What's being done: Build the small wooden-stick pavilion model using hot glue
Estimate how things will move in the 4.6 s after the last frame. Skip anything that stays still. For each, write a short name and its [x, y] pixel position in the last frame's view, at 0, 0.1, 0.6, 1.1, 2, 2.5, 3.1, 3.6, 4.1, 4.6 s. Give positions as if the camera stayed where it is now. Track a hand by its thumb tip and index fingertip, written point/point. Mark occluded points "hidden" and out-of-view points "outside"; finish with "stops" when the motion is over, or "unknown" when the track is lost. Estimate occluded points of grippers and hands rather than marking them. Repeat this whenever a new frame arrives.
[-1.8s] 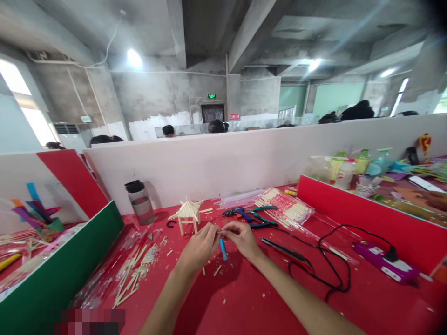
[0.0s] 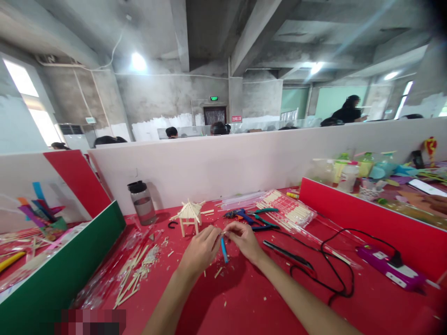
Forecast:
dark blue-handled cutting pliers: hidden hidden hidden hidden hidden hidden hidden [245, 239] [238, 222] [219, 238]
short wooden stick piece: [223, 233] [223, 232] [222, 233] [223, 232] [225, 234] [223, 238] [218, 233] [215, 232] [211, 225] [199, 217]
left hand: [201, 235]/[203, 234] [201, 234]/[202, 234] [200, 234]/[202, 231] [201, 234]/[203, 233] [191, 246]/[194, 248] [196, 234]/[199, 234] [200, 234]/[200, 233] [197, 229]/[195, 229] [190, 221]/[190, 222] [180, 216]/[180, 217]
right hand: [204, 230]/[205, 231] [204, 230]/[204, 230] [206, 228]/[206, 230] [205, 229]/[205, 231] [205, 231]/[206, 232] [204, 235]/[205, 238] [206, 230]/[206, 231] [223, 248]/[227, 221] [221, 225]/[222, 216] [201, 231]/[197, 241]

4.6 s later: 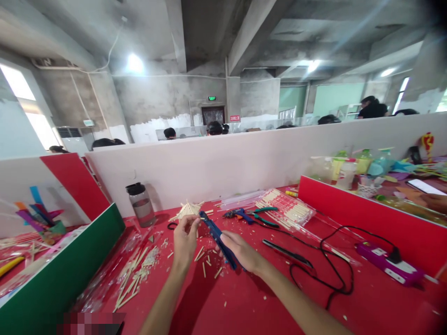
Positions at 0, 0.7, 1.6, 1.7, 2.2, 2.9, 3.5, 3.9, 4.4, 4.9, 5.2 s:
dark blue-handled cutting pliers: [218, 238] [217, 237] [215, 232] [216, 230] [241, 228] stops
short wooden stick piece: [198, 218] [198, 217] [199, 219] [199, 217] [204, 221] [219, 234] [219, 234] [219, 236] [218, 238] [216, 240] [214, 241]
left hand: [179, 217]/[179, 218] [179, 217]/[179, 218] [181, 219]/[181, 219] [180, 219]/[181, 219] [183, 220]/[183, 220] [198, 230]/[199, 231] [198, 232]/[199, 234] [197, 234]/[198, 236] [195, 237]/[198, 238] [195, 238]/[195, 242] [193, 241]/[195, 244]
right hand: [200, 232]/[196, 241] [201, 234]/[198, 241] [201, 233]/[196, 242] [202, 231]/[197, 238] [222, 231]/[226, 220] [202, 231]/[202, 234] [203, 231]/[204, 236] [203, 235]/[202, 236] [203, 238]/[200, 239] [200, 240]/[198, 241] [198, 241]/[198, 243]

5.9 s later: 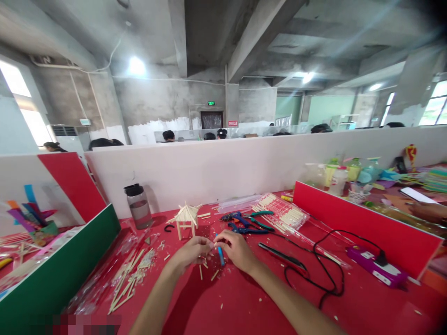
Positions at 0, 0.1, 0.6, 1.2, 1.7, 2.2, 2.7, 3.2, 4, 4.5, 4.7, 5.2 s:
left hand: [195, 245]/[193, 247] [194, 246]/[192, 246] [192, 246]/[190, 247] [177, 244]/[178, 247] [178, 248]/[182, 249] [188, 245]/[192, 247] [190, 243]/[194, 244] [192, 242]/[195, 243] [186, 252]/[191, 256] [179, 257]/[186, 260] [182, 257]/[185, 261] [183, 250]/[187, 253]
right hand: [196, 239]/[194, 241] [196, 240]/[193, 239] [196, 243]/[194, 246] [198, 243]/[195, 245] [198, 246]/[194, 248] [197, 243]/[194, 244] [198, 243]/[194, 243] [197, 241]/[193, 242] [199, 243]/[197, 246] [198, 246]/[196, 248] [196, 248]/[193, 250] [194, 249]/[193, 251]

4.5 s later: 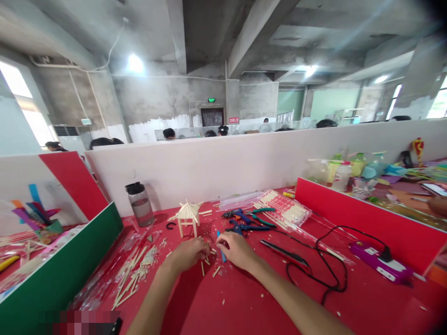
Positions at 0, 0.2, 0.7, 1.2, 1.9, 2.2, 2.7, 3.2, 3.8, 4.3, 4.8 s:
small wooden stick segment: [212, 252] [213, 251] [211, 252] [212, 251] [210, 246] [210, 247] [211, 245] [211, 245] [208, 247] [206, 241] [208, 235]
left hand: [181, 254]/[188, 256] [183, 253]/[187, 257] [184, 246]/[189, 250] [185, 247]/[190, 249] [186, 242]/[190, 246] [185, 242]/[188, 246] [187, 243]/[189, 245] [187, 243]/[190, 245] [183, 243]/[187, 245] [181, 238]/[185, 240] [186, 233]/[190, 233]
right hand: [200, 242]/[197, 244] [198, 245]/[194, 246] [196, 246]/[195, 248] [197, 248]/[195, 248] [194, 244]/[192, 244] [195, 244]/[190, 244] [195, 243]/[193, 244] [196, 242]/[195, 243] [208, 230]/[206, 231] [216, 243]/[219, 224] [220, 228]/[220, 217]

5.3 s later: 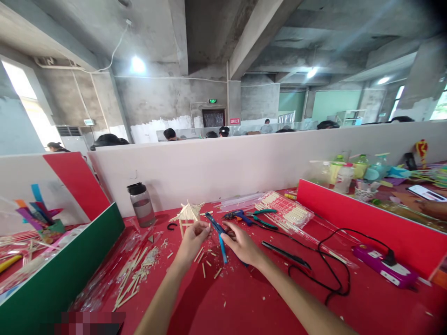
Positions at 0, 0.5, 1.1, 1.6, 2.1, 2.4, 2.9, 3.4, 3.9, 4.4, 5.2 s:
right hand: [203, 230]/[201, 220] [201, 234]/[195, 226] [203, 232]/[193, 226] [202, 234]/[194, 229] stops

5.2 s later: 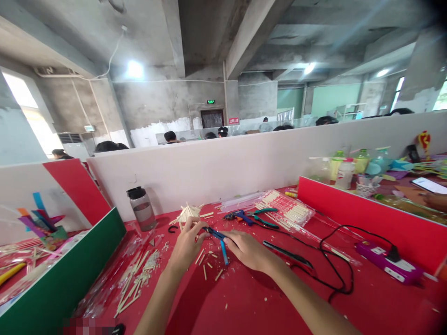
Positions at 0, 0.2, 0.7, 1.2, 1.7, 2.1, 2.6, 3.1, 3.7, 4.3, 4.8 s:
left hand: [186, 230]/[190, 225] [187, 230]/[190, 226] [190, 227]/[187, 232] stops

